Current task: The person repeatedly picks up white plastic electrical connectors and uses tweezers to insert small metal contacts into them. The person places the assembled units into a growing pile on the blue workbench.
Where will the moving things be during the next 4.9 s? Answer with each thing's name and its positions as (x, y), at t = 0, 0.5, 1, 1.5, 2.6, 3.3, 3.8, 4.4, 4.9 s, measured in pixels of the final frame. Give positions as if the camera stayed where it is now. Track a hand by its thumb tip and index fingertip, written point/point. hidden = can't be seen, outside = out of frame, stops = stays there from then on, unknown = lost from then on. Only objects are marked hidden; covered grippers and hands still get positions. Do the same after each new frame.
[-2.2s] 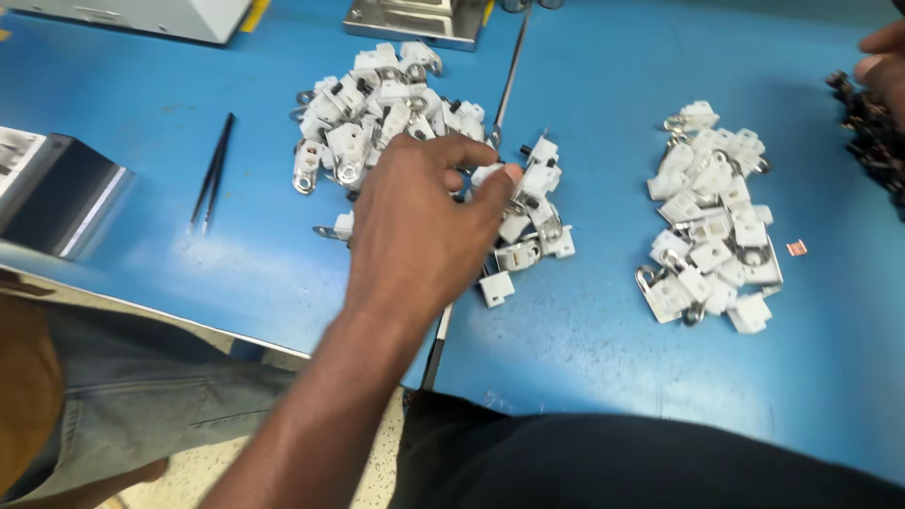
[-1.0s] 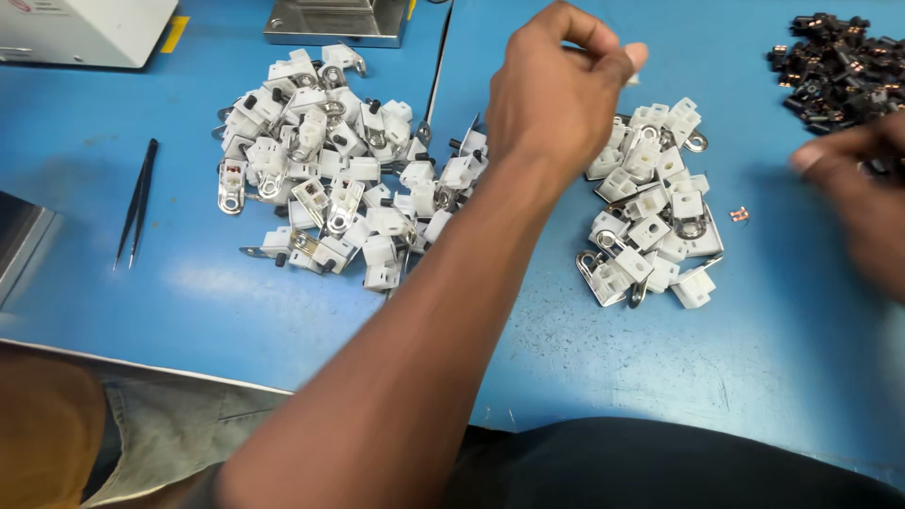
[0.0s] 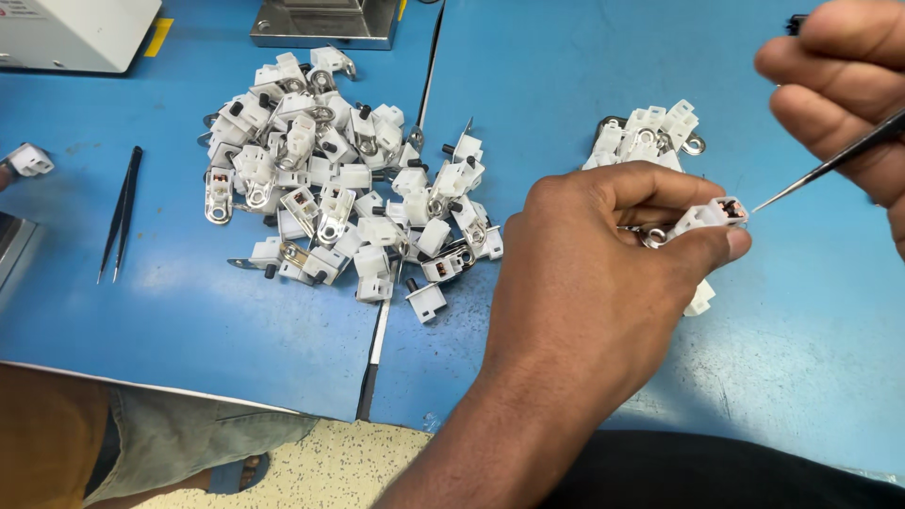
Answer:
black tweezers: (841, 156) (804, 179) (829, 164) (766, 160) (837, 107) (777, 200) (792, 131) hidden hidden
white connector with metal tab: (704, 218) (679, 230) (702, 220) (657, 225) (455, 178) (455, 178) (455, 178) hidden hidden
white connector with metal tab: hidden hidden hidden hidden (606, 162) (632, 219) (689, 219) (457, 161) (469, 170)
small black contact insert: (731, 211) (718, 228) (736, 212) hidden hidden hidden hidden hidden hidden
small black contact insert: hidden hidden hidden hidden (748, 160) (727, 183) (704, 207) hidden hidden
left hand: (737, 243)/(704, 212) (732, 243)/(715, 212) (743, 240)/(717, 217) (693, 241)/(674, 214) (581, 164)/(587, 137) (667, 237)/(649, 220) (714, 240)/(692, 224) (466, 181)/(462, 162) (641, 143)/(608, 108)
right hand: (902, 92)/(834, 71) (851, 70)/(753, 54) (862, 61)/(749, 69) (869, 114)/(748, 155) (748, 136)/(744, 135) (689, 218)/(677, 201) (857, 16)/(734, 61) (796, 51)/(784, 44) (781, 71)/(779, 52)

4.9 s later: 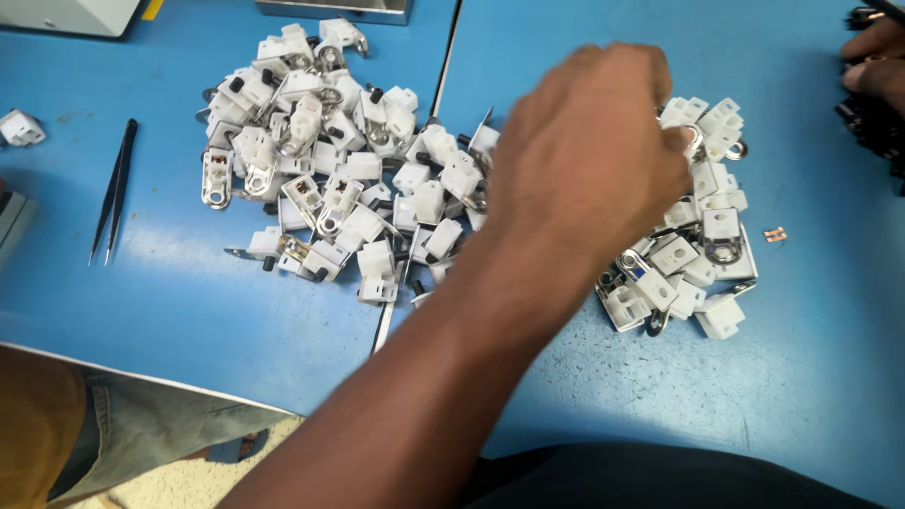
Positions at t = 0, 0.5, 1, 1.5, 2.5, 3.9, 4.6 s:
black tweezers: hidden (873, 174) outside outside (868, 177) outside outside
white connector with metal tab: (488, 166) (500, 175) (512, 185) (512, 185) (512, 185) hidden hidden
white connector with metal tab: (686, 140) (690, 120) (766, 246) (723, 292) (741, 259) hidden hidden
small black contact insert: hidden hidden (756, 194) (735, 267) (757, 247) hidden hidden
left hand: (674, 142)/(642, 101) (707, 138)/(670, 110) (825, 242)/(773, 256) (773, 328)/(733, 311) (803, 299)/(728, 334) (722, 170)/(702, 196) (746, 390)/(727, 327)
right hand: (828, 65)/(828, 44) (790, 186)/(801, 169) (805, 165)/(787, 175) (776, 258)/(749, 263) outside/(787, 74) (836, 222)/(843, 225) (815, 258)/(837, 256)

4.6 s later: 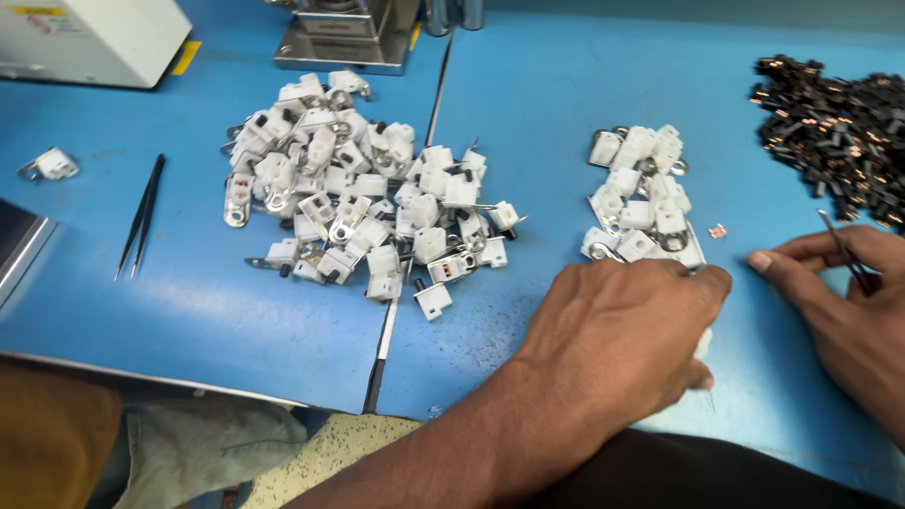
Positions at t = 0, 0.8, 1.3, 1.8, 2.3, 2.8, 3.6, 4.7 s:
black tweezers: (848, 257) (872, 258) (893, 259) (832, 272) (885, 117) (899, 94) (776, 238) outside
white connector with metal tab: (703, 344) (718, 342) (730, 313) (726, 323) (720, 259) (733, 243) hidden hidden
small black contact insert: (775, 245) (778, 261) (737, 300) (730, 277) (722, 248) hidden hidden hidden
small copper contact: hidden hidden hidden hidden (729, 225) (721, 236) (714, 245) (783, 291)
left hand: (710, 368)/(688, 316) (716, 358)/(709, 325) (765, 339)/(737, 314) (792, 336)/(757, 315) (763, 285)/(721, 278) (774, 257)/(736, 251) (621, 290)/(617, 246) (631, 317)/(634, 290)
right hand: (762, 264)/(781, 262) (791, 275)/(801, 267) (797, 311)/(800, 304) (773, 295)/(767, 289) outside/(844, 79) (834, 98)/(813, 92) (723, 255)/(730, 240) (856, 236)/(884, 234)

